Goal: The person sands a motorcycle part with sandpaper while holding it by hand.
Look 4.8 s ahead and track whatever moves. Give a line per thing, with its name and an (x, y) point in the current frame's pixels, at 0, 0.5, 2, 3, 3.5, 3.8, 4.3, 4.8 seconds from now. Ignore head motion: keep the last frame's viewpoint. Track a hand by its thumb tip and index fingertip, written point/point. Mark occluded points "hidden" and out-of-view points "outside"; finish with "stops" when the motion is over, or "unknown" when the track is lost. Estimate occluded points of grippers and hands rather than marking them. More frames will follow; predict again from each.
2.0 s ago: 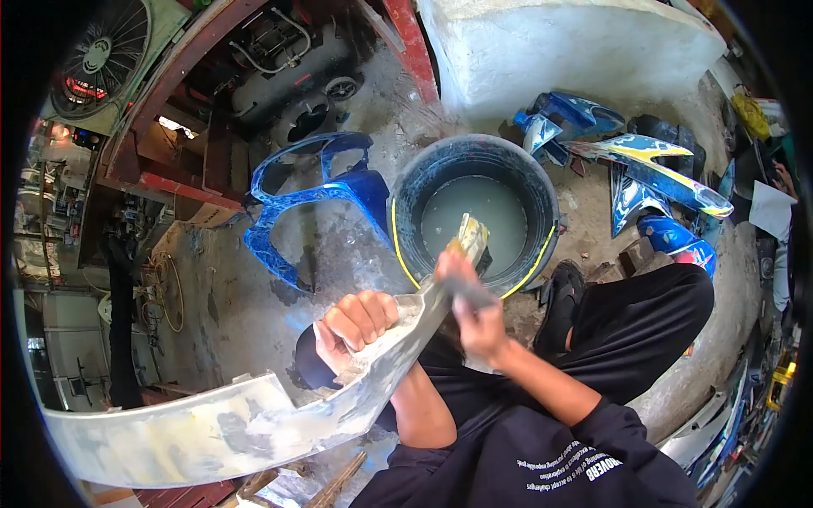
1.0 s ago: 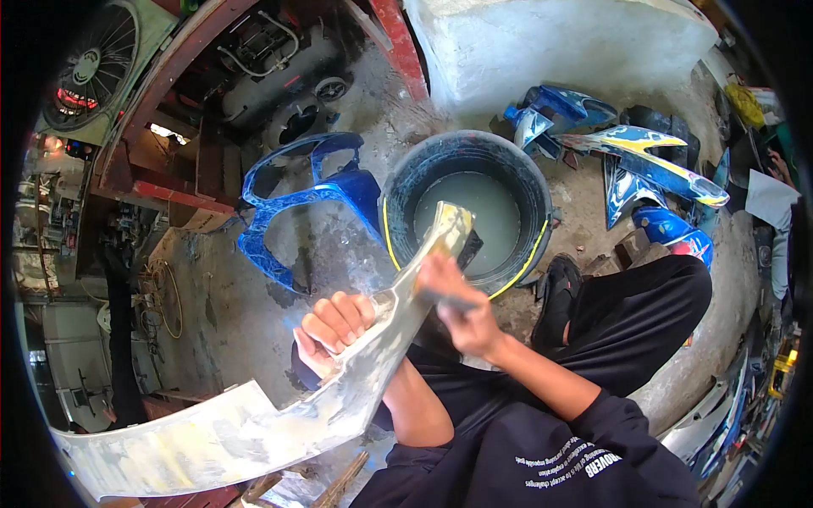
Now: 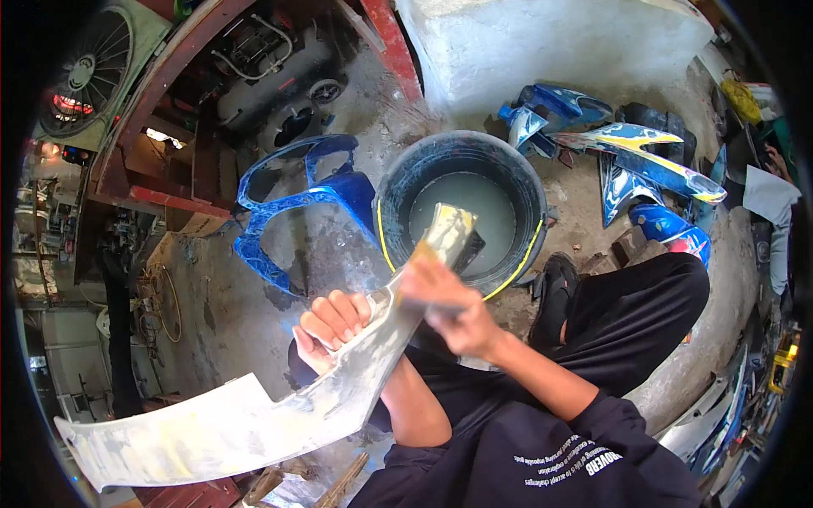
long white motorcycle fairing panel: (320, 405) (328, 407) (311, 410) (308, 408) (313, 413) (320, 427) (348, 435) (347, 413)
folded yellow and gray sandpaper: (426, 290) (459, 235) (475, 220) (485, 221) (482, 224) (490, 220) (491, 219) (470, 260)
left hand: (294, 325)/(337, 349) (298, 327)/(342, 348) (284, 328)/(325, 354) (289, 323)/(328, 351) (289, 325)/(331, 356) (277, 346)/(332, 373) (321, 340)/(371, 366) (316, 320)/(368, 353)
right hand: (427, 309)/(406, 288) (444, 270)/(433, 246) (473, 230)/(469, 221) (482, 231)/(476, 218) (489, 240)/(486, 230) (502, 244)/(487, 223) (495, 246)/(482, 225) (480, 274)/(467, 265)

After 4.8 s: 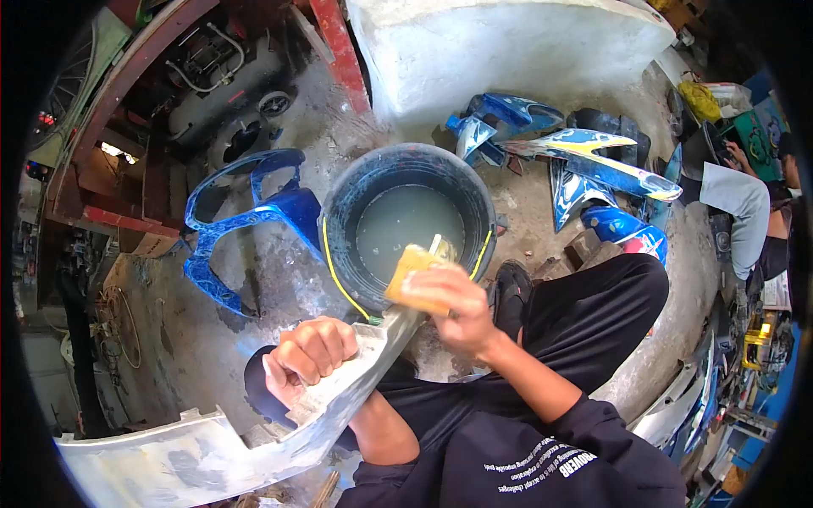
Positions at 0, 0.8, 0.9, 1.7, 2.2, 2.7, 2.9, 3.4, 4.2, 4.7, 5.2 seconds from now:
long white motorcycle fairing panel: (305, 444) (300, 449) (300, 447) (299, 453) (301, 453) (307, 454) (305, 459) (309, 458) (300, 459) (304, 466) (296, 465)
folded yellow and gray sandpaper: (417, 278) (416, 263) (421, 256) (414, 276) (407, 292) (415, 274) (399, 301) (417, 273) (397, 307) (415, 264) (397, 301)
left hand: (262, 352)/(318, 382) (259, 358)/(313, 382) (260, 359)/(316, 380) (260, 365)/(318, 386) (263, 363)/(321, 386) (264, 361)/(325, 383) (266, 368)/(327, 390) (272, 364)/(327, 390) (261, 368)/(320, 390) stops
right hand: (428, 291)/(414, 284) (429, 282)/(416, 271) (431, 284)/(415, 277) (430, 300)/(412, 294) (426, 319)/(401, 314) (430, 303)/(406, 291) (423, 333)/(396, 325) (432, 300)/(411, 290) (416, 326)/(393, 315) (431, 286)/(410, 279) (426, 327)/(394, 323)

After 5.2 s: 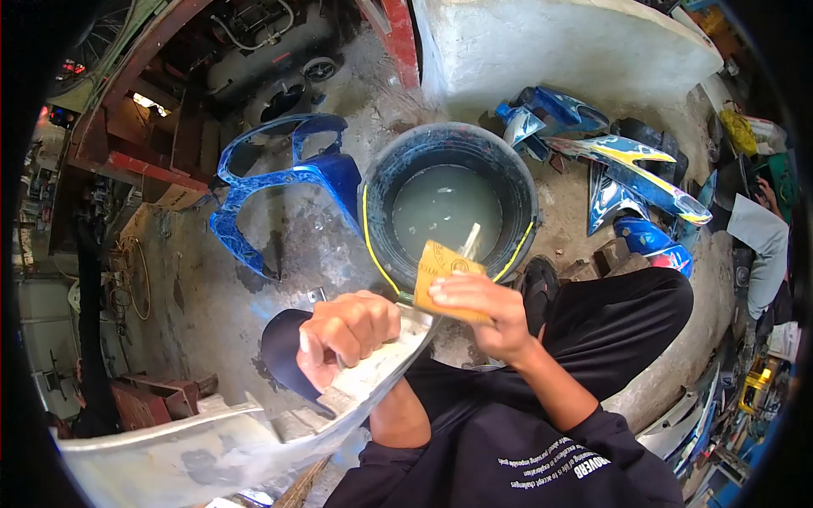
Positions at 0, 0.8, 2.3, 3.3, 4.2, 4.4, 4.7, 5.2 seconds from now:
folded yellow and gray sandpaper: (443, 276) (442, 275) (448, 258) (452, 267) (466, 235) (449, 277) (444, 266) (474, 226)
right hand: (467, 307)/(438, 298) (467, 310)/(435, 301) (467, 293)/(440, 269) (450, 293)/(445, 265) (464, 260)/(456, 237) (459, 282)/(445, 261) (449, 287)/(440, 265) (475, 245)/(471, 228)

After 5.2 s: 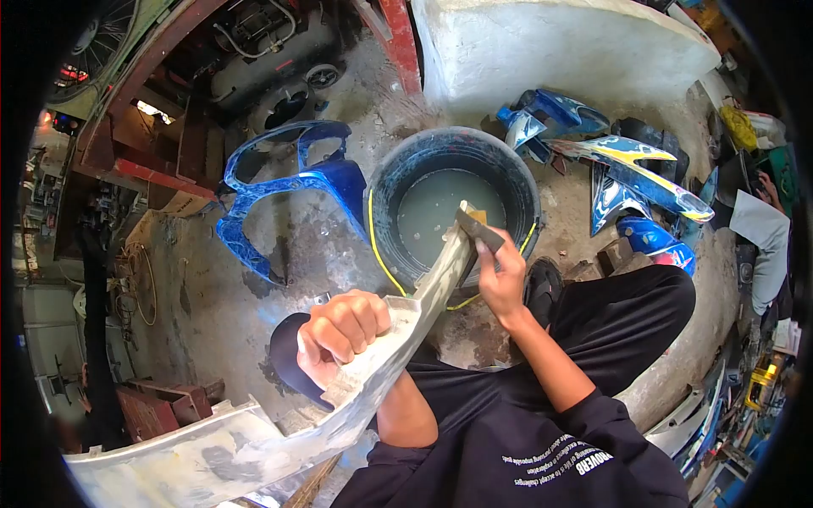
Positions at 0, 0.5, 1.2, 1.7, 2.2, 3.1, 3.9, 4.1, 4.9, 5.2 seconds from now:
long white motorcycle fairing panel: (327, 433) (334, 432) (323, 427) (324, 428) (316, 466) (318, 458) (317, 458) (322, 454) (321, 450) (318, 448)
folded yellow and gray sandpaper: (478, 229) (466, 251) (467, 254) (463, 244) (474, 244) (470, 247) (469, 238) (476, 228) (468, 241) (470, 245)
left hand: (295, 335)/(350, 360) (307, 329)/(358, 356) (299, 333)/(349, 358) (301, 334)/(347, 356) (290, 387)/(334, 399) (300, 369)/(344, 384) (299, 359)/(345, 381) (310, 359)/(351, 378) (307, 355)/(350, 375) (313, 355)/(347, 372)
right hand: (479, 247)/(474, 231) (477, 266)/(468, 252) (483, 271)/(468, 260) (478, 270)/(467, 253) (482, 281)/(461, 263) (476, 272)/(462, 253) (476, 262)/(467, 247) (477, 258)/(466, 247) (478, 264)/(468, 258) (476, 269)/(464, 262)

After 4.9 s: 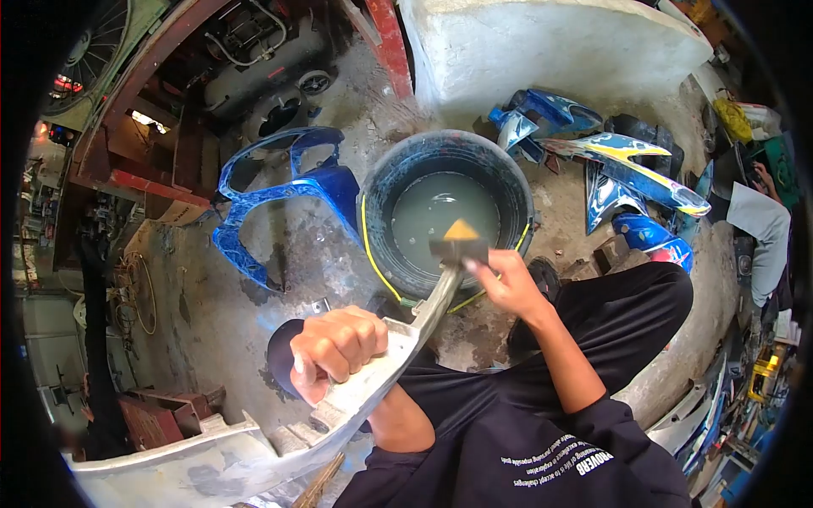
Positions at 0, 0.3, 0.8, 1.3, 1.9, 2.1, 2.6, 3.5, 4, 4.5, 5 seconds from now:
folded yellow and gray sandpaper: (460, 244) (461, 248) (451, 263) (465, 234) (467, 230) (460, 249) (461, 250) (463, 244) (456, 282) (450, 291) (449, 312)
left hand: (298, 362)/(343, 381) (305, 362)/(340, 378) (295, 362)/(341, 380) (316, 358)/(348, 378) (309, 359)/(351, 378) (306, 361)/(349, 379) (319, 360)/(351, 379) (310, 355)/(354, 376) (315, 361)/(358, 378) (341, 372)/(356, 376) (312, 362)/(357, 380)
right hand: (470, 267)/(460, 261) (468, 272)/(456, 266) (461, 285)/(445, 275) (468, 264)/(459, 251) (471, 250)/(466, 243) (468, 269)/(461, 262) (470, 273)/(463, 268) (472, 265)/(463, 253) (466, 298)/(453, 282) (459, 308)/(442, 290) (456, 336)/(438, 318)

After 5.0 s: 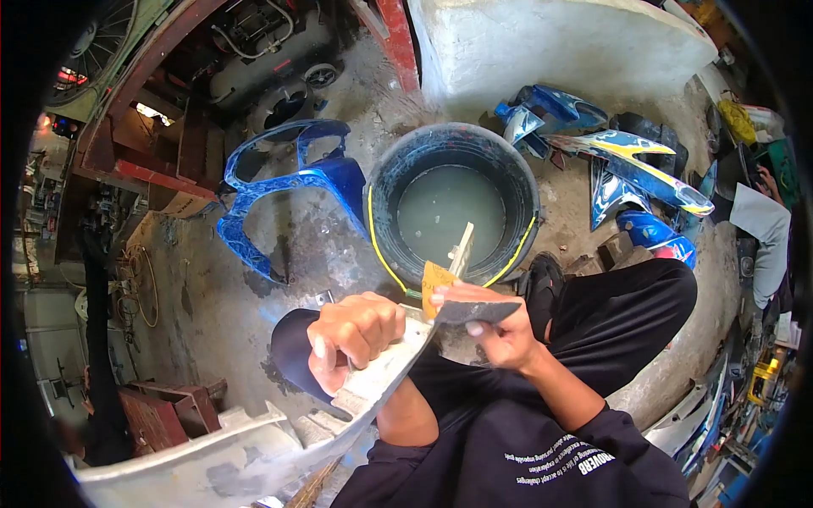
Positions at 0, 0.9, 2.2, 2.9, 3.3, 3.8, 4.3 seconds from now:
long white motorcycle fairing panel: (334, 444) (325, 438) (329, 441) (328, 445) (317, 436) (306, 428) (309, 425)
folded yellow and gray sandpaper: (457, 300) (459, 273) (450, 296) (479, 226) (466, 268) (486, 244) (494, 233)
left hand: (320, 345)/(364, 365) (310, 350)/(355, 369) (321, 347)/(363, 367) (311, 350)/(358, 369) (305, 358)/(343, 370) (267, 346)/(320, 369) (278, 329)/(328, 361)
right hand: (464, 324)/(446, 305) (462, 296)/(450, 277) (462, 323)/(441, 301) (478, 248)/(471, 233) (464, 289)/(455, 268) (478, 267)/(473, 244) (489, 255)/(486, 236)

